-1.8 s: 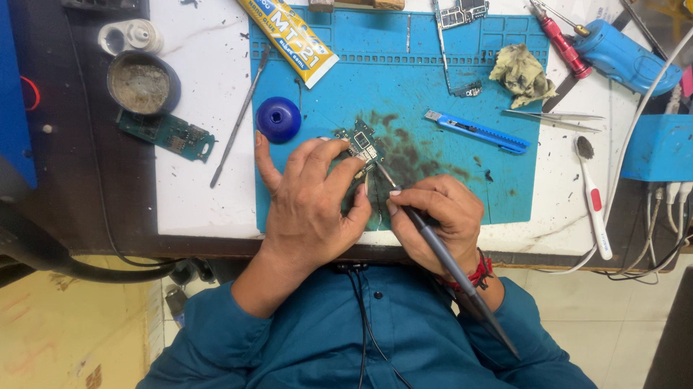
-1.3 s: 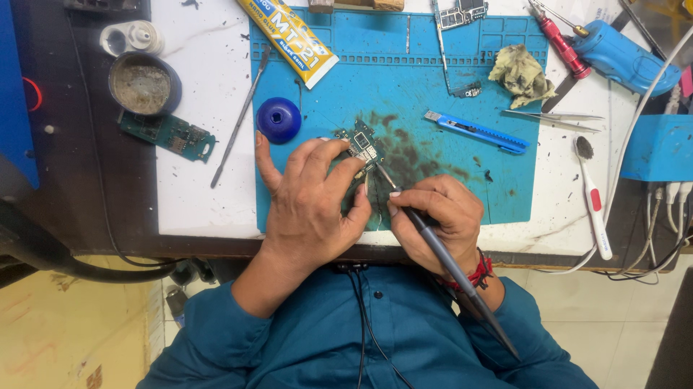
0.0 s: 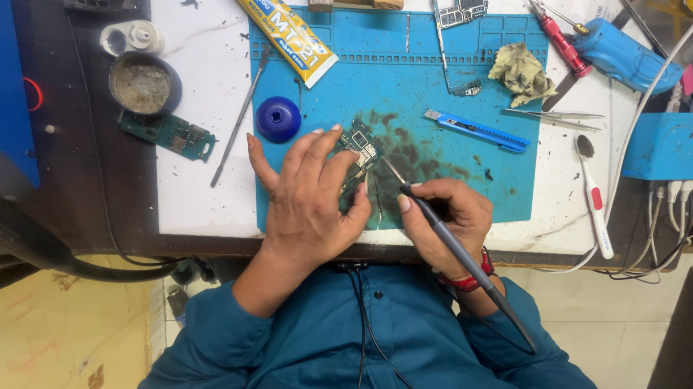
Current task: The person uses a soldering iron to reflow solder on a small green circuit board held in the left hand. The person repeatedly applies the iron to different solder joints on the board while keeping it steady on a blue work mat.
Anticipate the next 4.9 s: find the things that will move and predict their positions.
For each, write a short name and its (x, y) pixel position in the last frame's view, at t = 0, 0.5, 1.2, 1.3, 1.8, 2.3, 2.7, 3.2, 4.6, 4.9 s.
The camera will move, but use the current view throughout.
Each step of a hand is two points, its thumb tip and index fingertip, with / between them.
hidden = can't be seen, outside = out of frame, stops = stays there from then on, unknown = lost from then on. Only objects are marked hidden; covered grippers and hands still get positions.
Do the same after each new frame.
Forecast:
grey soldering iron: (453, 244) (454, 246) (467, 246) (468, 250) (454, 244) stops
right hand: (406, 198)/(417, 188) (403, 201)/(414, 196) (416, 196)/(426, 195) (419, 198)/(427, 197) (403, 197)/(418, 190) (400, 199)/(421, 197) stops

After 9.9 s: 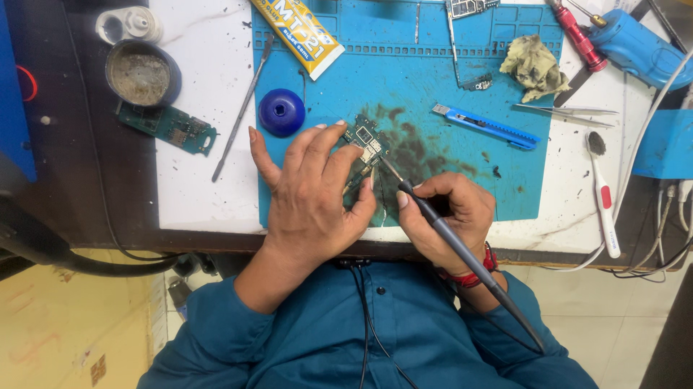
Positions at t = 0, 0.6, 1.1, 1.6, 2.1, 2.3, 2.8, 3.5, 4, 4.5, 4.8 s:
small green L-shaped circuit board: (365, 146) (364, 145) (353, 140) (369, 148) (363, 171) (363, 171) (364, 174) stops
left hand: (370, 183)/(353, 154) (365, 187)/(350, 159) (349, 194)/(343, 186) (351, 188)/(364, 150) (353, 183)/(354, 151) (357, 185)/(360, 163) (361, 186)/(362, 166) stops

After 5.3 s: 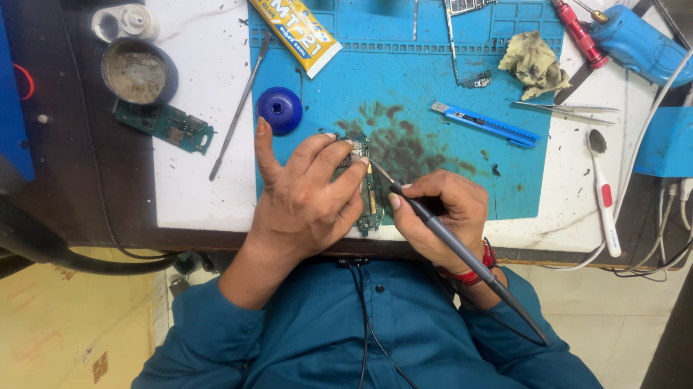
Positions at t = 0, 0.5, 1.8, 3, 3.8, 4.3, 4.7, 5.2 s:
left hand: (363, 184)/(361, 162) (364, 184)/(361, 164) (317, 28)/outside (338, 72)/(331, 33) (362, 177)/(361, 159) stops

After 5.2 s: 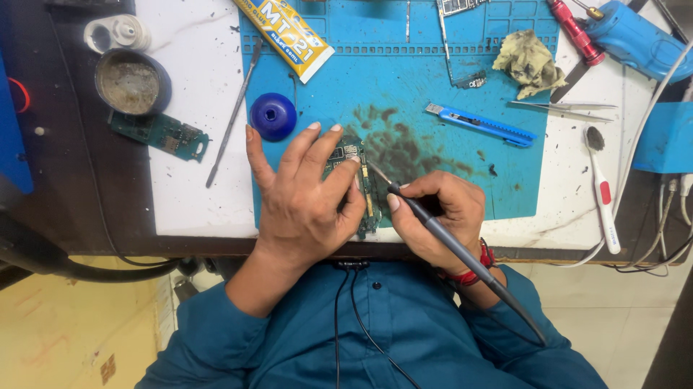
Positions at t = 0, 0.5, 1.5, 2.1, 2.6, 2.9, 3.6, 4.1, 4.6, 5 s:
grey soldering iron: (444, 237) (441, 235) outside (458, 220) (441, 232) (443, 233) (441, 229) (449, 226) stops
small green L-shaped circuit board: (354, 168) (354, 167) (361, 183) (353, 186) (355, 171) (358, 168) (362, 164) (363, 164) (363, 164) (360, 158)
left hand: (356, 180)/(352, 165) (355, 178)/(352, 165) (370, 208)/(357, 180) (369, 213)/(343, 172) (364, 199)/(342, 158) (370, 197)/(348, 158) (373, 191)/(350, 154) (371, 166)/(347, 120) unknown
right hand: (394, 196)/(407, 192) (391, 194)/(406, 190) outside (426, 187)/(439, 167) (398, 196)/(406, 188) (400, 195)/(410, 189) (400, 191)/(410, 186) (407, 187)/(419, 177) (413, 188)/(425, 178) (409, 190)/(421, 186)

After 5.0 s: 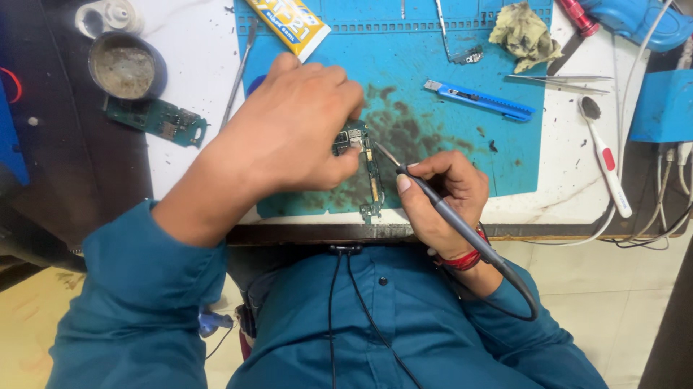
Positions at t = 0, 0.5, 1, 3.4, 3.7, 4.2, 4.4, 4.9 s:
grey soldering iron: (446, 212) (440, 209) (436, 210) (449, 210) (460, 206) (471, 206) stops
small green L-shaped circuit board: (355, 145) (355, 139) (355, 139) (352, 145) (350, 152) (343, 149) (347, 154) (353, 160)
left hand: (353, 149)/(345, 118) (353, 146)/(344, 113) (355, 148)/(344, 114) (324, 24)/outside (351, 162)/(337, 120) (361, 156)/(328, 106) unknown
right hand: (405, 176)/(418, 172) (401, 176)/(414, 173) (400, 177)/(412, 174) (409, 173)/(421, 164) (428, 174)/(441, 162) (444, 175)/(457, 164) (452, 174)/(463, 164) (449, 178)/(462, 164)

